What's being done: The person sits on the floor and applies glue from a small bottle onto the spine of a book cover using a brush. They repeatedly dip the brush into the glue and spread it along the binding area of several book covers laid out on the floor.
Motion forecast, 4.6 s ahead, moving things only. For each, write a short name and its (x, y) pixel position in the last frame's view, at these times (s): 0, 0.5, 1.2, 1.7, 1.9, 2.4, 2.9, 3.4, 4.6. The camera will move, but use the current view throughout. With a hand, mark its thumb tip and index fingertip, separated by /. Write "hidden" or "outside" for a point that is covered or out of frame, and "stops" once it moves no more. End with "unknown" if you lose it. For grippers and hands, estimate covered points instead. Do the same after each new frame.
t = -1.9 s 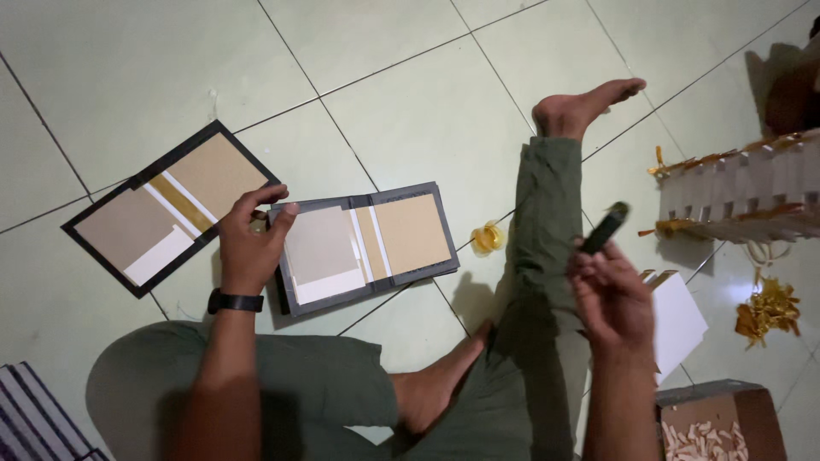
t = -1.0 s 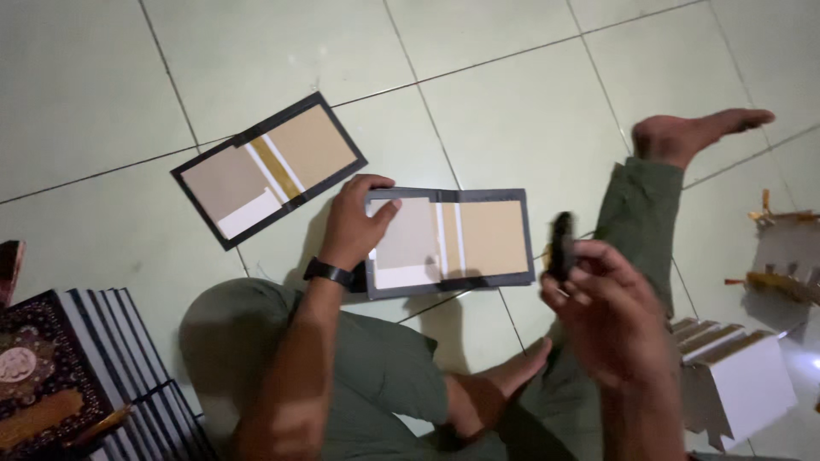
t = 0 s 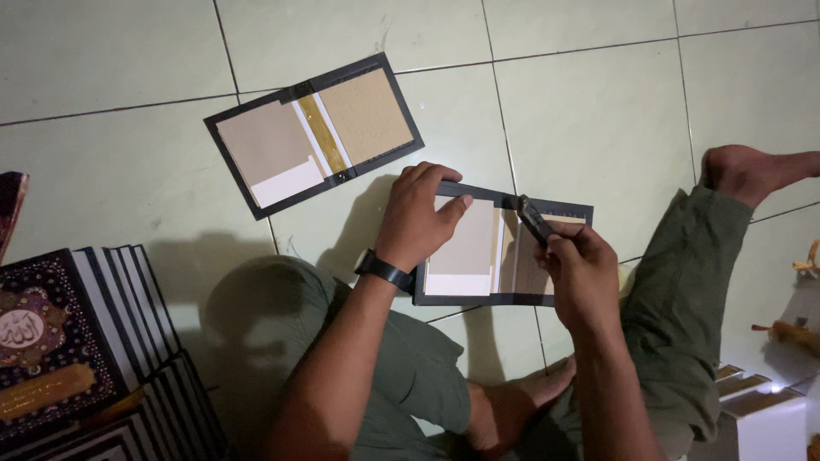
black glue brush: (538, 224) (530, 219) (528, 229) (535, 217) (537, 229) (538, 221) (529, 240) (522, 273) (517, 303)
right hand: (551, 242)/(545, 229) (550, 237)/(548, 223) (533, 235)/(530, 222) (538, 219)/(537, 213) (541, 234)/(539, 225) (543, 225)/(543, 221) (531, 245)/(534, 239) (526, 282)/(526, 278) (530, 317)/(527, 320)

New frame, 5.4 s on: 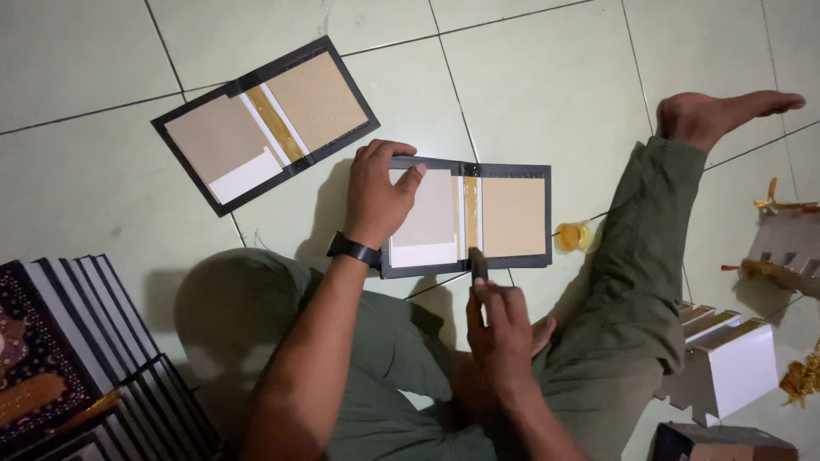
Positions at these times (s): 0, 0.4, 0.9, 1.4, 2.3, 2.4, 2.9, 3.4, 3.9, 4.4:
black glue brush: (479, 271) (482, 307) (692, 331) (637, 259) (599, 238) (598, 237) (622, 241) (719, 250) (700, 255) (614, 243)
left hand: (419, 167)/(414, 156) (420, 166)/(415, 155) (422, 161)/(417, 153) (550, 252)/(545, 240) (569, 253)/(581, 217) (572, 253)/(583, 217) (584, 251)/(582, 219) stops
right hand: (478, 292)/(477, 286) (476, 331)/(482, 319) (709, 354)/(710, 331) (657, 258)/(665, 262) (599, 228)/(598, 234) (600, 228)/(598, 235) (652, 236)/(641, 244) (749, 251)/(739, 264) (726, 251)/(720, 264) (637, 249)/(629, 246)

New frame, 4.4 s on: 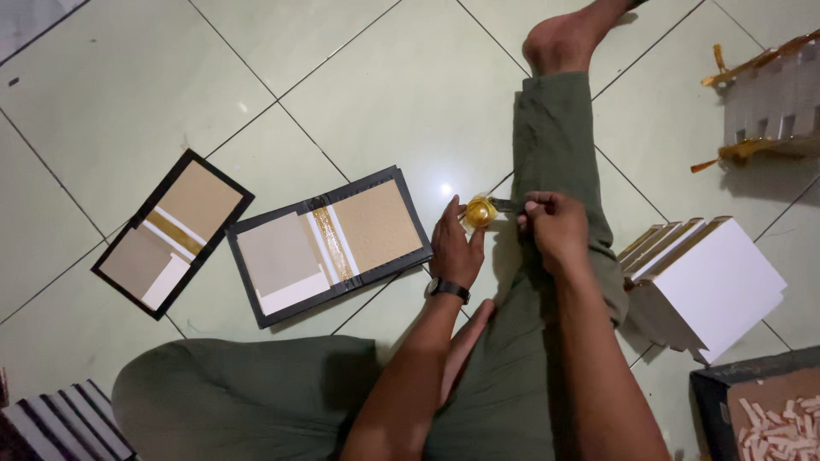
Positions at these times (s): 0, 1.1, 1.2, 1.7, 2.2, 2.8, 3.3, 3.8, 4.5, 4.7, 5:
black glue brush: (510, 206) (547, 196) (556, 195) (419, 226) (347, 280) (360, 304) (356, 301) (352, 297) (339, 270) (329, 260) (338, 272)
left hand: (483, 228)/(455, 197) (253, 246)/(238, 236) (237, 237)/(213, 225) (262, 229)/(243, 212) (261, 231)/(252, 220) stops
right hand: (531, 203)/(529, 201) (557, 212)/(573, 205) (562, 208)/(580, 205) (439, 240)/(447, 225) (356, 285)/(356, 275) (373, 322)/(372, 310) (367, 312)/(367, 304) (364, 307)/(361, 299) (343, 273)/(345, 268) (337, 264)/(335, 261) (346, 275)/(340, 269)

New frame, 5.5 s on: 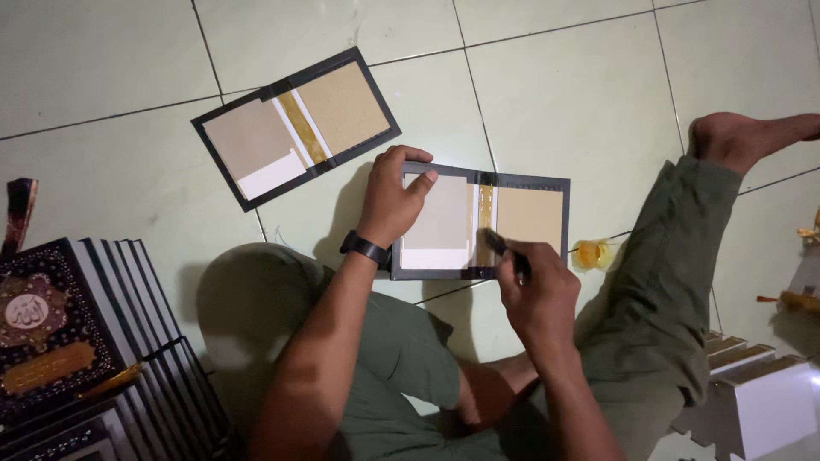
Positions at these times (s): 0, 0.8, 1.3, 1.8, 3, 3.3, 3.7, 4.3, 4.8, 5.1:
black glue brush: (501, 247) (505, 235) (502, 256) (498, 282) (497, 292) (515, 276) (503, 212) (502, 183) (518, 161) (508, 180)
right hand: (508, 256)/(509, 249) (515, 240)/(515, 237) (510, 266)/(509, 259) (515, 289)/(510, 286) (506, 310)/(506, 303) (527, 291)/(529, 289) (510, 217)/(513, 212) (518, 189)/(516, 183) (531, 171)/(527, 162) (512, 196)/(515, 187)

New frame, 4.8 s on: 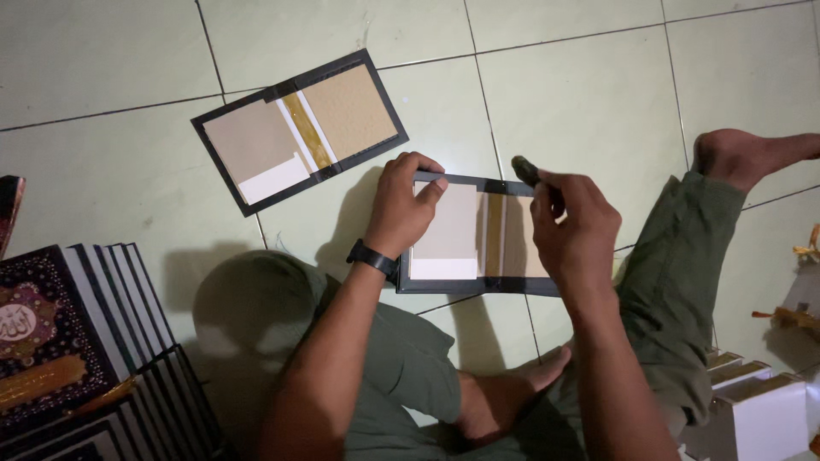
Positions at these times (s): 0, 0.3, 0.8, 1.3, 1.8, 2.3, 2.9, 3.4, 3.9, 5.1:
black glue brush: (532, 177) (520, 196) (516, 203) (511, 211) (516, 211) (518, 217) (511, 231) (589, 266) (557, 304) (510, 336)
open black-edged book cover: (493, 236) (491, 234) (492, 235) (491, 234) (493, 234) (493, 234) (491, 233) (493, 233) (503, 228) (407, 89)
left hand: (441, 184)/(439, 176) (439, 182)/(438, 173) (439, 182)/(438, 173) (439, 182)/(438, 173) (440, 183)/(437, 174) (439, 183)/(437, 174) (439, 182)/(436, 174) (439, 181)/(435, 174) (458, 182)/(455, 172) (332, 91)/(312, 92)
right hand: (545, 188)/(542, 179) (524, 212)/(528, 203) (529, 208)/(530, 202) (518, 220)/(522, 208) (527, 222)/(523, 213) (530, 232)/(524, 223) (518, 246)/(517, 240) (607, 290)/(618, 273) (570, 324)/(575, 303) (522, 351)/(517, 334)

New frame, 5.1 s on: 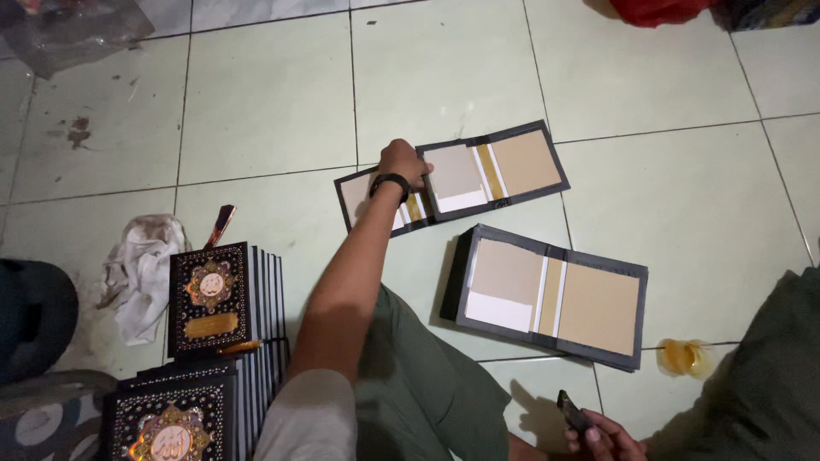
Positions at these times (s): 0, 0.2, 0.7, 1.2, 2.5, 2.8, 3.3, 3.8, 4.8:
black glue brush: (574, 415) (573, 414) (575, 417) (575, 416) (721, 363) (716, 365) (712, 366) (767, 384) (738, 376)
left hand: (431, 170)/(416, 170) (428, 170)/(415, 167) (427, 171)/(418, 151) (411, 165)/(413, 154) (674, 375)/(692, 331) (671, 369)/(691, 331) (688, 376)/(691, 330) (694, 376)/(686, 328) (689, 381)/(682, 328)
right hand: (586, 434)/(583, 414) (586, 431)/(581, 414) (588, 431)/(583, 414) (588, 434)/(582, 414) (728, 358)/(731, 367) (722, 357)/(722, 366) (739, 359)/(736, 373) (812, 386)/(797, 395) (775, 388)/(770, 386)

